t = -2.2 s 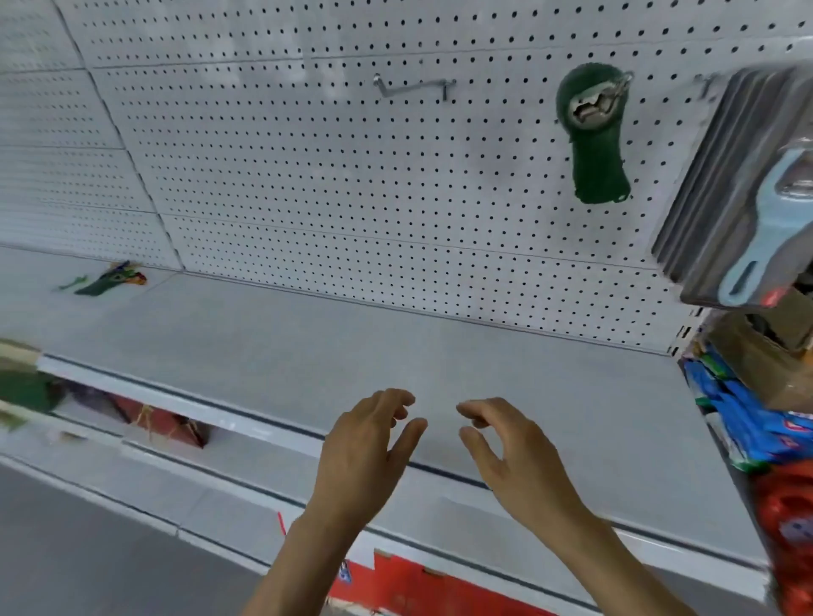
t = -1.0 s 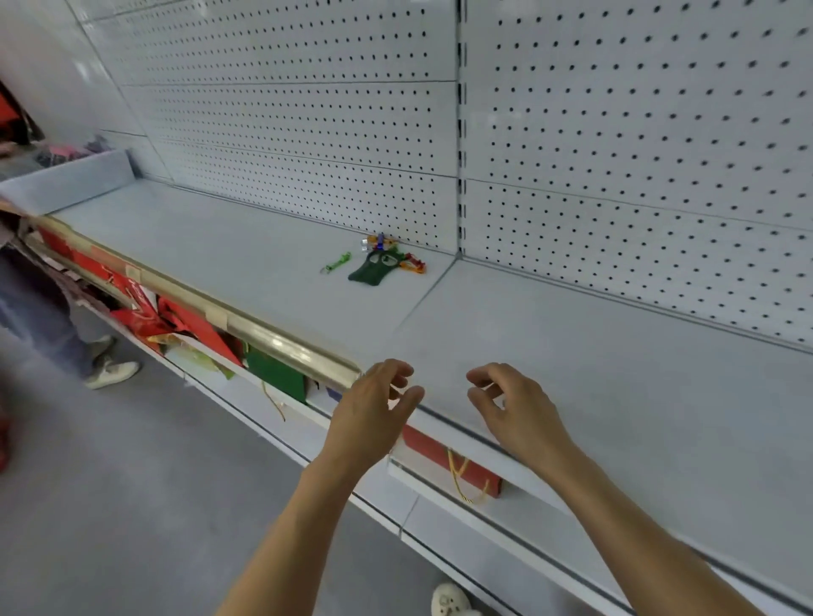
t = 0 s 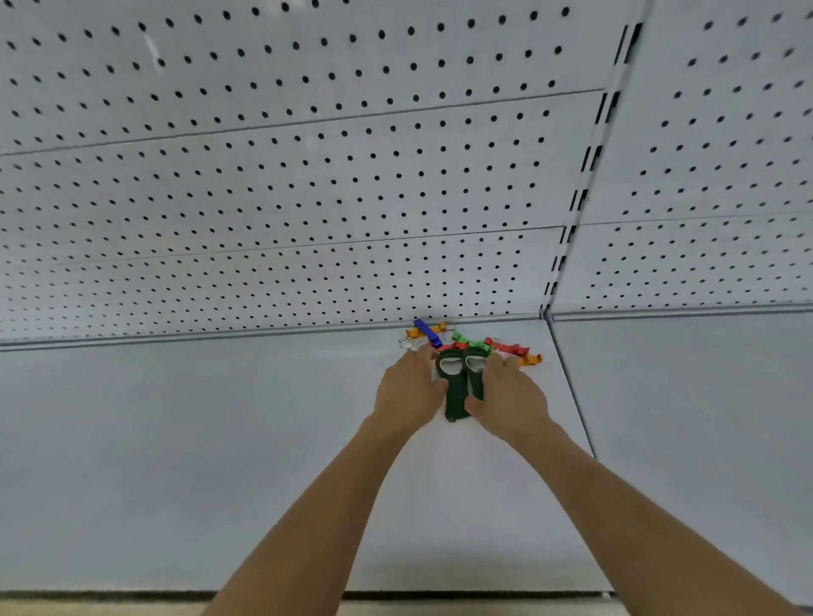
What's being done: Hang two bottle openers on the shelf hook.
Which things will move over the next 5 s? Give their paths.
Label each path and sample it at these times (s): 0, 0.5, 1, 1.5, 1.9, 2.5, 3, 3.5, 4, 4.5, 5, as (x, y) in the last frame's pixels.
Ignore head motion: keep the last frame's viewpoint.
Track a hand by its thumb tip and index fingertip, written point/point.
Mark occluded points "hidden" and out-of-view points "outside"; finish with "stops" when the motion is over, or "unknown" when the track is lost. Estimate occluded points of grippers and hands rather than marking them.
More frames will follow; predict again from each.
large dark green bottle opener: (476, 372) (496, 392) (623, 441) outside hidden hidden hidden hidden hidden hidden hidden
large dark green bottle opener: (453, 384) (458, 369) (530, 416) outside outside hidden hidden hidden hidden hidden hidden
left hand: (443, 375)/(433, 347) (454, 388)/(439, 345) (541, 420)/(540, 388) outside outside unknown
right hand: (467, 397)/(489, 367) (504, 407)/(507, 409) (627, 441)/(616, 437) outside unknown

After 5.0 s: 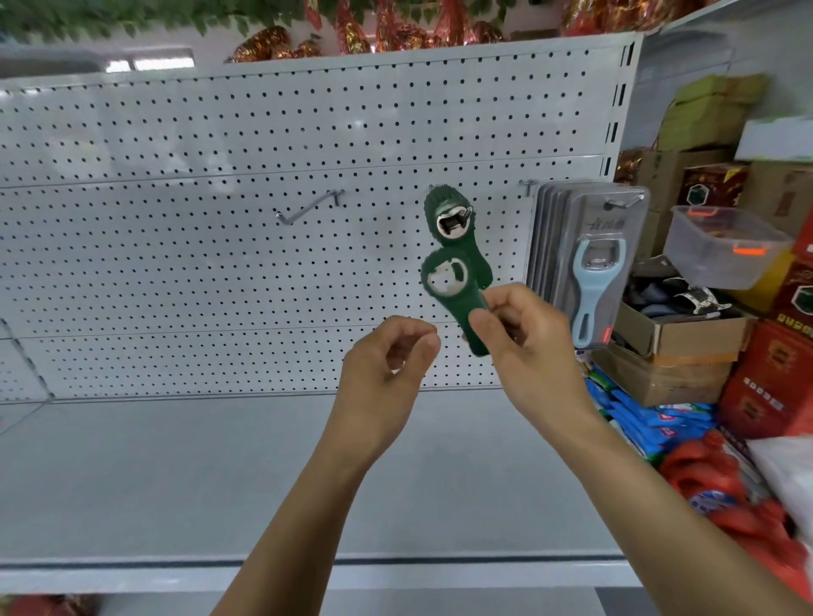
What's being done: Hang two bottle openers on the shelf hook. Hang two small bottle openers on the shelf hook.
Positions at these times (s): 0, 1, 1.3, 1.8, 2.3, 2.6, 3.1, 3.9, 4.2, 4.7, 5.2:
large dark green bottle opener: (460, 295) (462, 245) stops
left hand: (433, 335)/(439, 337) (436, 404)/(428, 384) (411, 494)/(393, 454) outside/(171, 601) outside outside outside outside outside outside outside
right hand: (474, 311)/(470, 313) (482, 333)/(476, 321) (438, 485)/(431, 453) outside/(213, 591) outside outside outside outside outside outside outside

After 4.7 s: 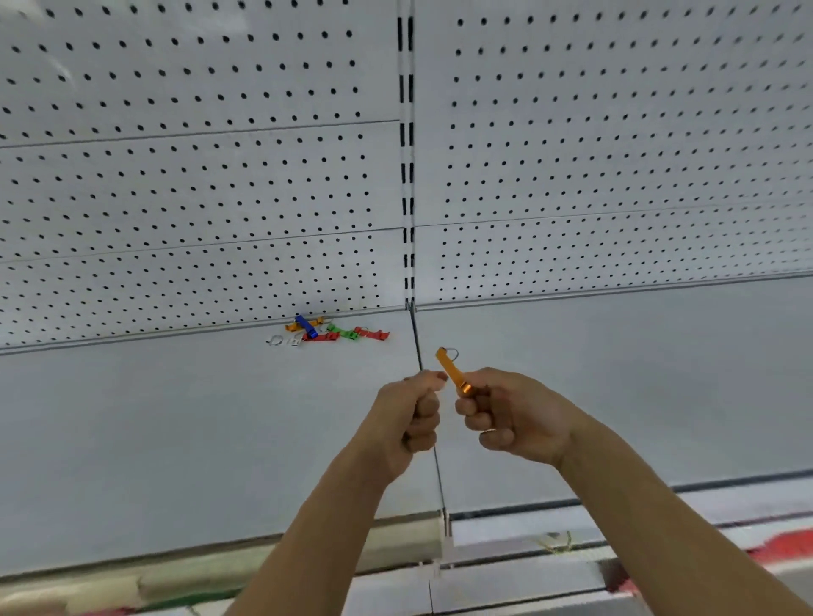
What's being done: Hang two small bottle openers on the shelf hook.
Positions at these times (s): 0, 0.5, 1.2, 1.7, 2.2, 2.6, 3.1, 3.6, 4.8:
small orange keychain bottle opener: (453, 372) outside outside outside outside outside outside outside outside
small green keychain bottle opener: (441, 414) (779, 488) outside outside outside outside outside outside outside
left hand: (435, 388)/(442, 386) outside outside outside outside outside outside outside outside
right hand: (458, 384)/(465, 397) outside outside outside outside outside outside outside outside

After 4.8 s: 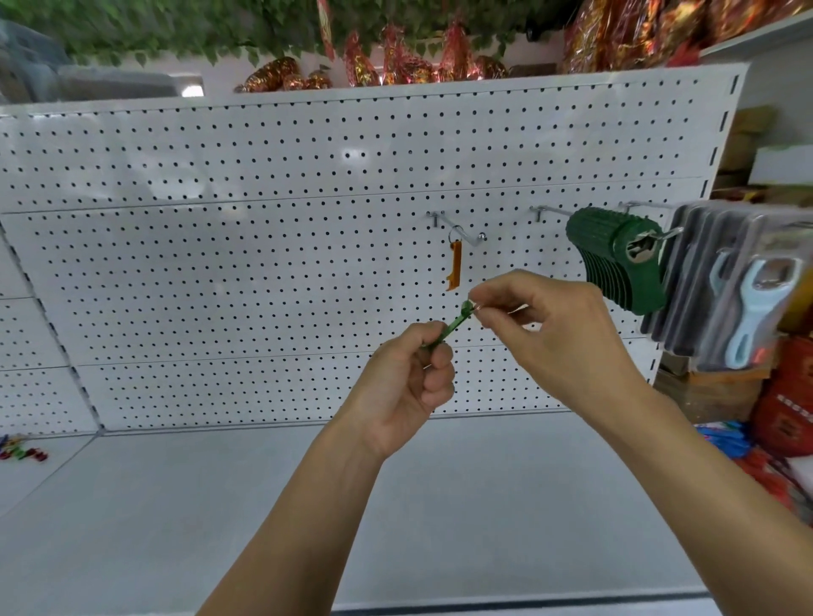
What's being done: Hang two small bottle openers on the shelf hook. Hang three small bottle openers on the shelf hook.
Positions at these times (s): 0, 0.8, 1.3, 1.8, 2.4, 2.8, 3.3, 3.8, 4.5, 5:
small green keychain bottle opener: (452, 325) (486, 276) (465, 271) (458, 267) stops
small red keychain bottle opener: (36, 453) (36, 453) (36, 453) (36, 453) (36, 453) (36, 453) (36, 453) (36, 453) outside outside
left hand: (445, 330)/(437, 343) (450, 298)/(472, 306) (461, 357)/(457, 339) (440, 433)/(423, 404) outside/(191, 596) outside outside outside outside outside
right hand: (483, 308)/(469, 296) (482, 219)/(465, 228) (476, 227)/(460, 230) (471, 342)/(464, 319) (248, 605)/(244, 582) outside outside (14, 455)/(38, 437) outside outside

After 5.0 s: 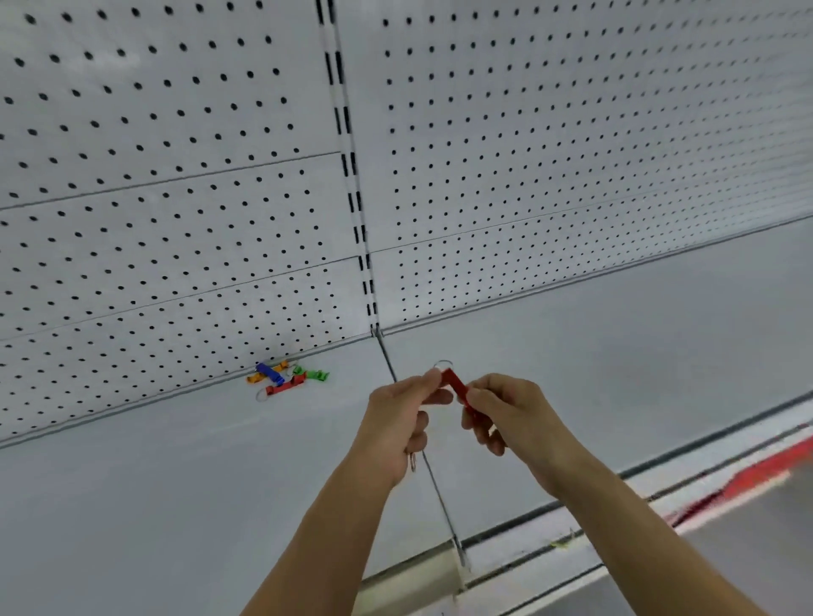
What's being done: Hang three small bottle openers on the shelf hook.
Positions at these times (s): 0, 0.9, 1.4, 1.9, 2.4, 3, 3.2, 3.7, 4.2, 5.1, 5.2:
small red keychain bottle opener: (457, 386) outside outside outside outside outside outside outside outside outside hidden
small silver keychain bottle opener: (413, 457) (799, 297) outside outside outside outside outside outside outside outside outside
left hand: (437, 371)/(450, 385) outside outside outside outside outside outside outside outside outside outside
right hand: (473, 396)/(459, 407) outside outside outside outside outside outside outside outside outside outside

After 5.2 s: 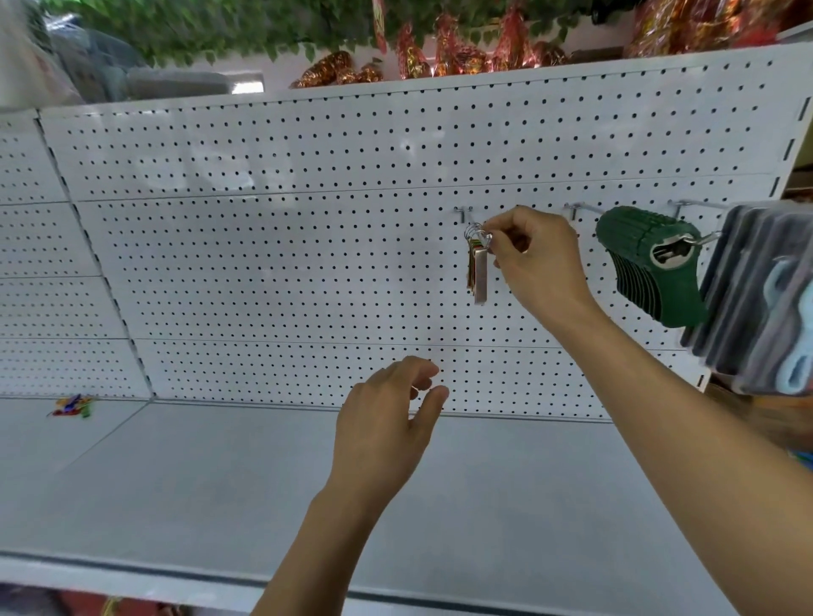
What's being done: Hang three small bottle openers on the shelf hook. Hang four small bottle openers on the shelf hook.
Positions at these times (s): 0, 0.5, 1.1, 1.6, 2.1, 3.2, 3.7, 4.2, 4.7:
small green keychain bottle opener: (85, 409) (85, 409) (85, 409) (85, 409) (85, 409) (73, 417) (43, 435) (24, 454) (20, 477)
small red keychain bottle opener: (66, 413) (66, 413) (66, 413) (66, 413) (66, 413) (66, 415) (56, 421) (48, 432) outside
left hand: (443, 384)/(438, 368) (407, 482)/(394, 460) (144, 600)/(150, 583) outside outside (32, 438)/(31, 426) (45, 414)/(53, 417) (39, 433)/(41, 430) (24, 476)/(16, 481)
right hand: (496, 233)/(481, 233) (452, 463)/(445, 441) (187, 585)/(192, 573) (17, 543)/(25, 537) (16, 464)/(20, 461) (70, 418)/(75, 422) (37, 441)/(33, 450) (21, 456)/(12, 462) (17, 477)/(6, 482)

